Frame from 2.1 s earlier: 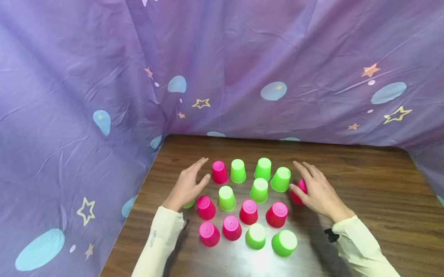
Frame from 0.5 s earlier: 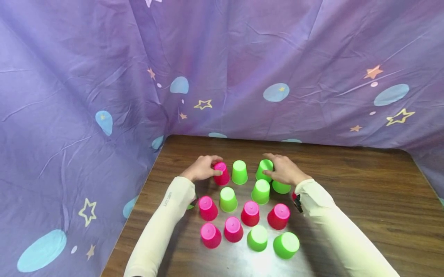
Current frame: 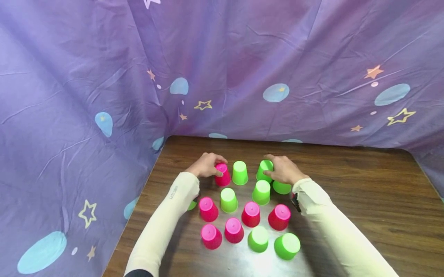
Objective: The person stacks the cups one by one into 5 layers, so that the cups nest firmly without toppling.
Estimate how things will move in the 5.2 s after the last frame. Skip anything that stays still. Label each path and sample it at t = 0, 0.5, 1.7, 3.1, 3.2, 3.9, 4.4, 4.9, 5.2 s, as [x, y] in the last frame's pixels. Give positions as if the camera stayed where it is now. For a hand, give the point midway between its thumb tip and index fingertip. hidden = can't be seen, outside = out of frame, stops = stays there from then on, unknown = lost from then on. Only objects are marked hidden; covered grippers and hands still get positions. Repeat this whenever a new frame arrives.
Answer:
green plastic cup: [264, 171] [264, 171] [267, 161] [284, 152] stops
pink plastic cup: [222, 175] [222, 174] [223, 174] [222, 174] [222, 174] [222, 174] [219, 167] [225, 158] [229, 156]
left hand: [231, 169] [231, 168] [231, 169] [231, 169] [230, 168] [229, 169] [227, 162] [232, 152] [236, 150]
right hand: [269, 164] [268, 164] [271, 154] [288, 146] [288, 145] [286, 145] [288, 143] [292, 145] [289, 151]

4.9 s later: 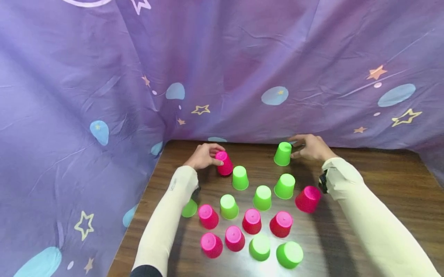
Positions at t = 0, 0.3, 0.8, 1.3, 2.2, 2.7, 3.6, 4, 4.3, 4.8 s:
pink plastic cup: [224, 163] [231, 161] [242, 149] [253, 149] [268, 142] [273, 144] [262, 147] stops
green plastic cup: [285, 186] [285, 186] [285, 186] [285, 186] [286, 187] [285, 187] [285, 186] [283, 184] [278, 177] [266, 169]
left hand: [231, 157] [235, 154] [243, 149] [253, 145] [265, 146] [270, 149] [265, 145] [254, 154] [250, 164] [247, 171]
right hand: [293, 148] [290, 155] [288, 170] [290, 179] [290, 182] [290, 182] [289, 181] [287, 179] [282, 172] [270, 164]

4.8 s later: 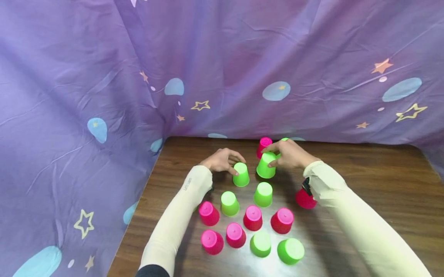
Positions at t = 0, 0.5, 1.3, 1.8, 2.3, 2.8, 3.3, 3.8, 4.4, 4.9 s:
green plastic cup: [266, 165] [257, 160] [246, 151] stops
green plastic cup: [241, 175] [240, 174] [229, 175] [228, 176] [230, 174] [230, 171] [229, 161] [228, 154] [229, 151] [230, 151]
left hand: [247, 168] [247, 168] [235, 170] [235, 171] [236, 168] [237, 164] [236, 155] [235, 148] stops
right hand: [271, 160] [261, 155] [249, 146] [246, 144] [249, 144] [250, 143] [260, 142] [284, 153] [310, 174] [317, 182]

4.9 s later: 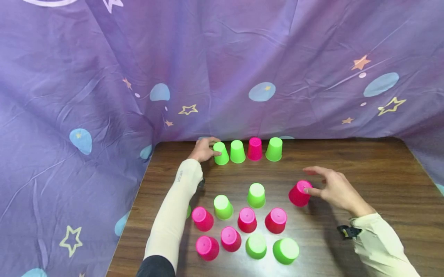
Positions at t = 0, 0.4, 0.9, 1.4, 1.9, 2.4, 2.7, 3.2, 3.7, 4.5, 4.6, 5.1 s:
pink plastic cup: [300, 193] [301, 193] [300, 193] [298, 190] [297, 175] [295, 158] [294, 155] [294, 152] stops
green plastic cup: [223, 207] [223, 207] [223, 207] [223, 207] [223, 207] [223, 207] [223, 206] [223, 206] [220, 197] [217, 173] [217, 170] [219, 151]
left hand: [227, 147] [227, 146] [218, 141] [221, 166] [228, 190] [229, 200] [229, 202] [228, 201] [224, 191] [221, 166] [221, 163] [224, 144]
right hand: [306, 179] [306, 184] [305, 186] [304, 182] [302, 166] [299, 149] [298, 146] [298, 144] [298, 144] [299, 142] [301, 141] [306, 146]

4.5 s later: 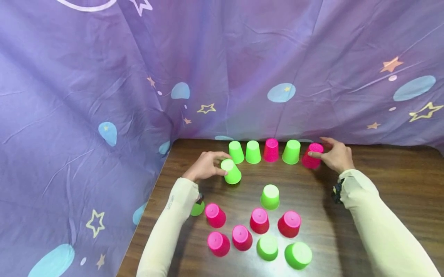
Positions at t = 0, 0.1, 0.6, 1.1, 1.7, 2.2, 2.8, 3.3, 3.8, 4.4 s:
green plastic cup: [231, 172] [231, 169] [234, 150] [239, 140] [240, 138] stops
pink plastic cup: [289, 224] [289, 224] [289, 224] [289, 224] [289, 224] [289, 224] [290, 225] [290, 220] [293, 210] [296, 183]
left hand: [236, 165] [236, 162] [240, 144] [244, 134] [245, 132] [247, 132] [247, 131] [239, 132] [231, 141] [234, 174]
right hand: [318, 145] [320, 144] [325, 150] [306, 185] [298, 220] [296, 220] [295, 220] [296, 215] [299, 205] [303, 178]

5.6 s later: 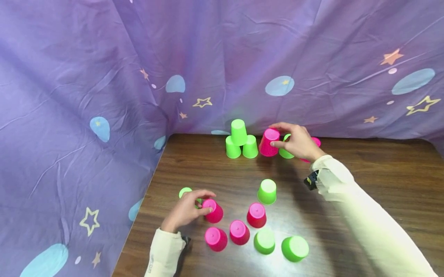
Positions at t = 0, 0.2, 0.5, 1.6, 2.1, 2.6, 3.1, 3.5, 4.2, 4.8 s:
pink plastic cup: [270, 142] [267, 138] [264, 135] [261, 132] [266, 134] stops
pink plastic cup: [212, 211] [212, 211] [213, 211] [213, 209] [219, 198] [231, 177] [247, 157] [257, 150] [280, 132] [281, 128]
green plastic cup: [267, 192] [267, 192] [267, 192] [267, 192] [267, 192] [267, 192] [267, 192] [269, 192] [282, 192] [283, 193]
left hand: [221, 201] [221, 202] [221, 204] [220, 202] [225, 191] [236, 171] [252, 151] [263, 143] [289, 126] [291, 121]
right hand: [275, 136] [273, 132] [270, 129] [267, 125] [275, 128] [272, 160] [270, 183] [273, 188] [288, 188] [289, 187]

